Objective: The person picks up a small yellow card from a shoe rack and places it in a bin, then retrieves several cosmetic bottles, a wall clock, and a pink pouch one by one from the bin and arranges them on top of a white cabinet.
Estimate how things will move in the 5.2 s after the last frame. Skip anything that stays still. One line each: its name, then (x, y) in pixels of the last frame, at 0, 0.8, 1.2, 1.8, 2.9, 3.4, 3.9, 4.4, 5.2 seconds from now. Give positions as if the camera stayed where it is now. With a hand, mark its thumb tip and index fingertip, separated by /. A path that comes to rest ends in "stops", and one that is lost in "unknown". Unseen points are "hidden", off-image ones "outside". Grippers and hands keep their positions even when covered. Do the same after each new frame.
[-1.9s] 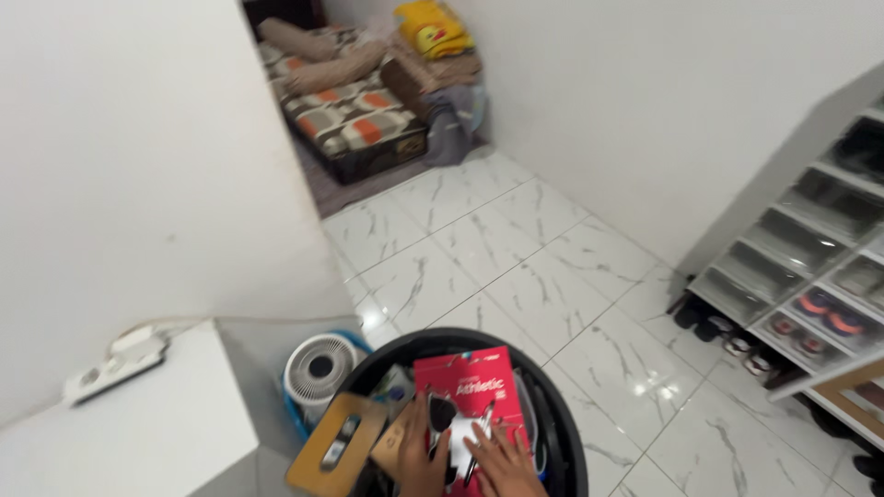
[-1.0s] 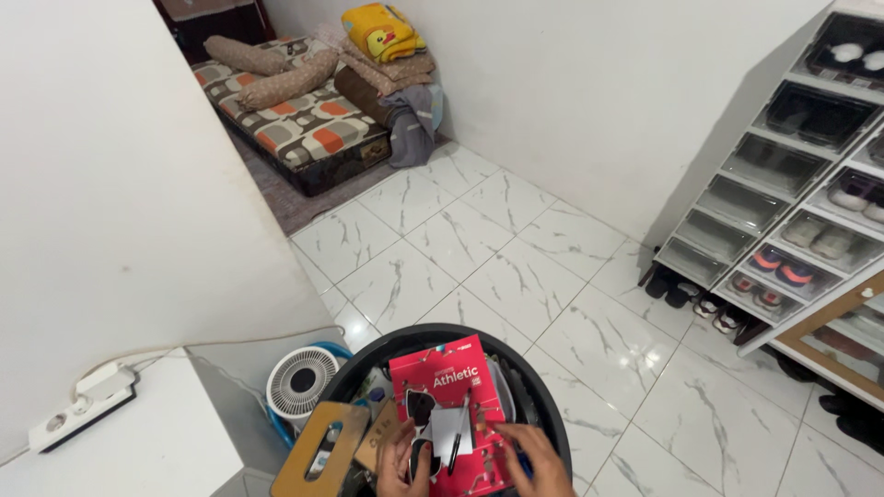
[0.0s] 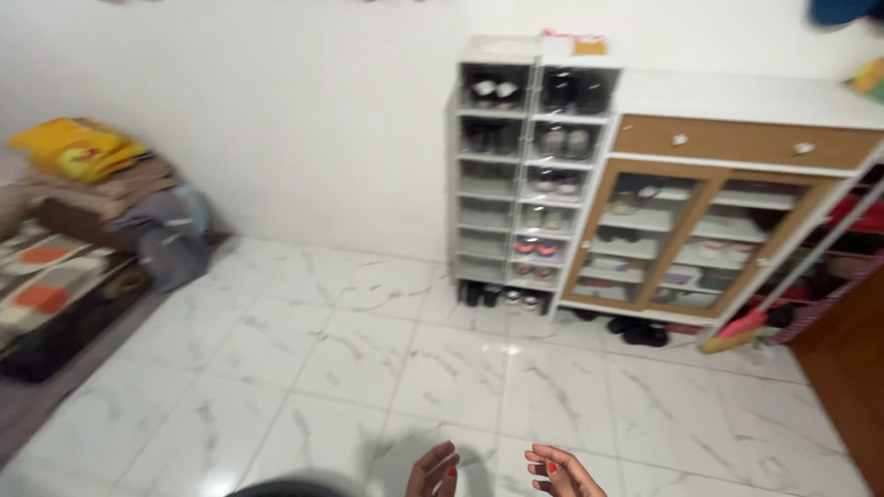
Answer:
yellow card with red ribbon: (590, 47) (590, 47) (590, 47) (590, 47) (562, 77) (570, 66) (576, 67) (551, 63) (548, 63)
clear plastic sleeve: hidden hidden hidden (497, 38) (497, 38) (497, 38) (497, 38) (507, 40) (532, 51)
left hand: (445, 458)/(439, 442) (531, 253)/(526, 246) (518, 170)/(515, 168) (536, 43)/(535, 41) (552, 68)/(549, 68) (566, 72)/(557, 69) (567, 65)/(561, 61) (528, 64)/(518, 56) (523, 87)/(535, 75)
right hand: (551, 456)/(538, 449) (603, 265)/(592, 258) (581, 186)/(575, 185) (584, 46)/(580, 44) (576, 42)/(571, 45) (580, 51)/(586, 48) (588, 61)/(587, 59) (567, 63)/(565, 57) (562, 68)/(560, 63)

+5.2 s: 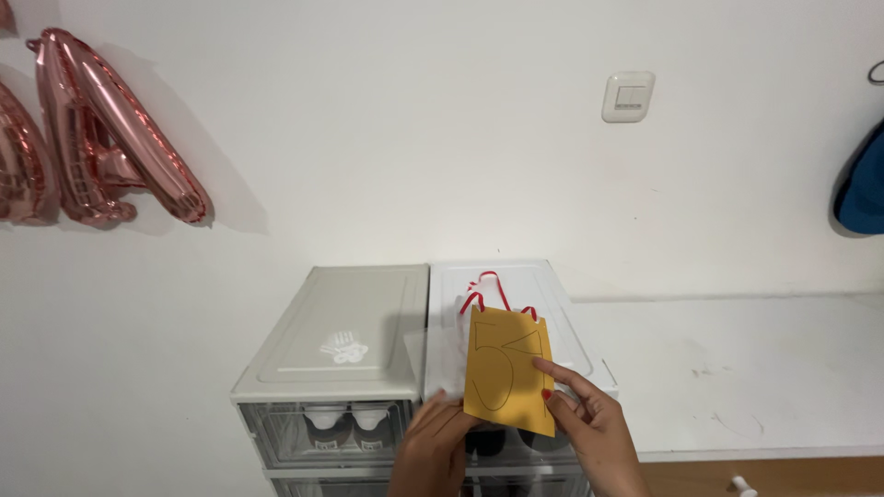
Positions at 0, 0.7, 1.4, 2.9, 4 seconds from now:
yellow card with red ribbon: (507, 370) (511, 411) outside hidden hidden
clear plastic sleeve: (463, 362) (501, 405) outside hidden hidden
left hand: (454, 433)/(480, 403) (468, 413)/(474, 402) outside unknown
right hand: (545, 393)/(537, 365) (554, 426)/(536, 399) outside unknown

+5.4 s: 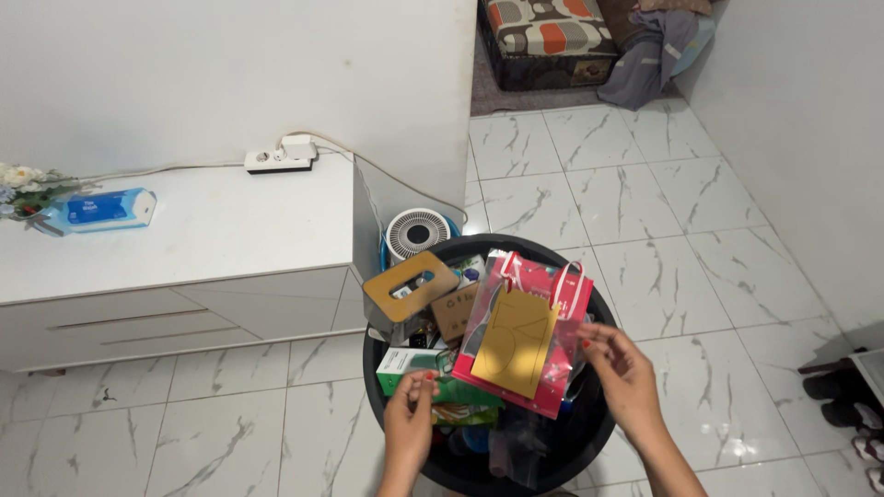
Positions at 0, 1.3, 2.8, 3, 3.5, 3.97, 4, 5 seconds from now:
green and white box: (421, 373) (421, 373) (428, 367) (424, 367) (412, 366) (385, 369) (384, 370) (470, 430)
left hand: (430, 381)/(435, 375) (415, 426)/(415, 410) (408, 388)/(422, 344) (408, 391)/(422, 347) (399, 391)/(411, 350) (357, 385)/(372, 350) (354, 386)/(372, 351) (433, 439)/(450, 402)
right hand: (589, 346)/(584, 327) (492, 450)/(486, 441) (459, 391)/(456, 390) (458, 384)/(454, 388) (467, 385)/(463, 387) (474, 386)/(469, 390) (474, 386)/(469, 391) (461, 397)/(466, 406)

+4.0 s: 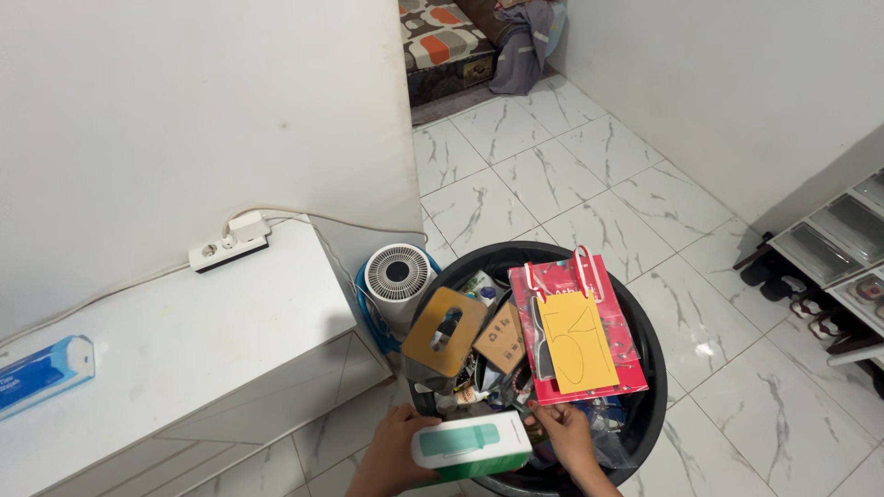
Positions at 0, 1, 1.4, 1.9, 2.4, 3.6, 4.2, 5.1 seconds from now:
green and white box: (472, 445) (567, 458) (563, 456) (561, 452) (561, 452) (561, 452) (561, 452) hidden
small white spray bottle: hidden hidden hidden hidden hidden hidden (460, 407) (645, 445)
left hand: (441, 474)/(436, 425) (531, 482)/(527, 436) (518, 459)/(513, 428) (460, 409)/(464, 399) (457, 413)/(455, 397) (455, 422)/(448, 398) (458, 431)/(440, 420) (640, 458)/(634, 437)
right hand: (534, 407)/(530, 413) (529, 424)/(534, 429) (530, 426)/(541, 429) (504, 404)/(485, 412) (502, 402)/(481, 410) (505, 398)/(484, 407) (503, 395)/(485, 397) (666, 463)/(648, 435)

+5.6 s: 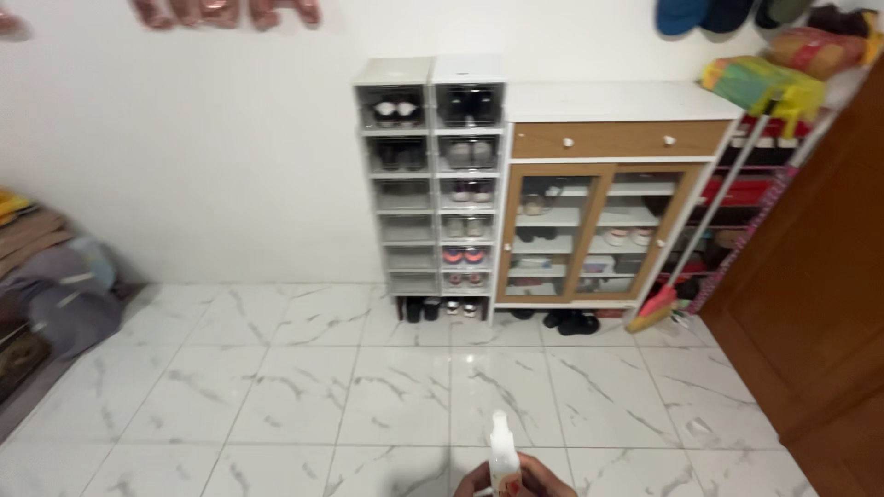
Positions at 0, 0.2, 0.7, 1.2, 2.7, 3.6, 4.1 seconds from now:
small white spray bottle: (503, 458) (534, 409) (533, 275) (539, 181) (534, 82) stops
left hand: (506, 465)/(502, 448) (533, 414)/(528, 400) (526, 282)/(523, 273) (535, 186)/(533, 180) (530, 86)/(527, 86) (524, 103)/(520, 99) (480, 153)/(470, 143)
right hand: (512, 479)/(500, 453) (543, 421)/(533, 407) (548, 287)/(540, 279) (540, 197)/(544, 187) (533, 94)/(534, 84) (544, 97)/(541, 95) (510, 134)/(499, 132)

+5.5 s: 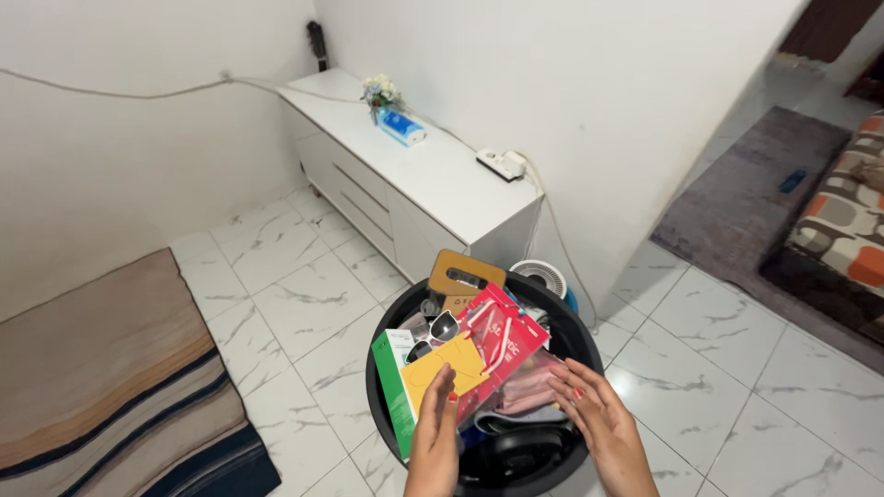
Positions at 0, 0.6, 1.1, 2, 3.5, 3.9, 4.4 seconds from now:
yellow card with red ribbon: (442, 376) (442, 376) (441, 348) (420, 333) (369, 300) hidden hidden
clear plastic sleeve: (486, 345) (486, 345) (476, 333) (431, 302) (387, 297) hidden hidden
red Athletic book: (490, 345) (490, 345) (477, 326) (436, 304) (415, 288) stops
left hand: (450, 402)/(447, 370) (424, 322)/(420, 306) (446, 301)/(430, 259) (406, 312)/(408, 312) (500, 275)/(502, 258) (495, 284)/(501, 279) (508, 246)/(510, 240)
right hand: (581, 392)/(567, 364) (521, 304)/(522, 295) (523, 327)/(535, 313) (470, 287)/(477, 271) (525, 284)/(524, 277) stops

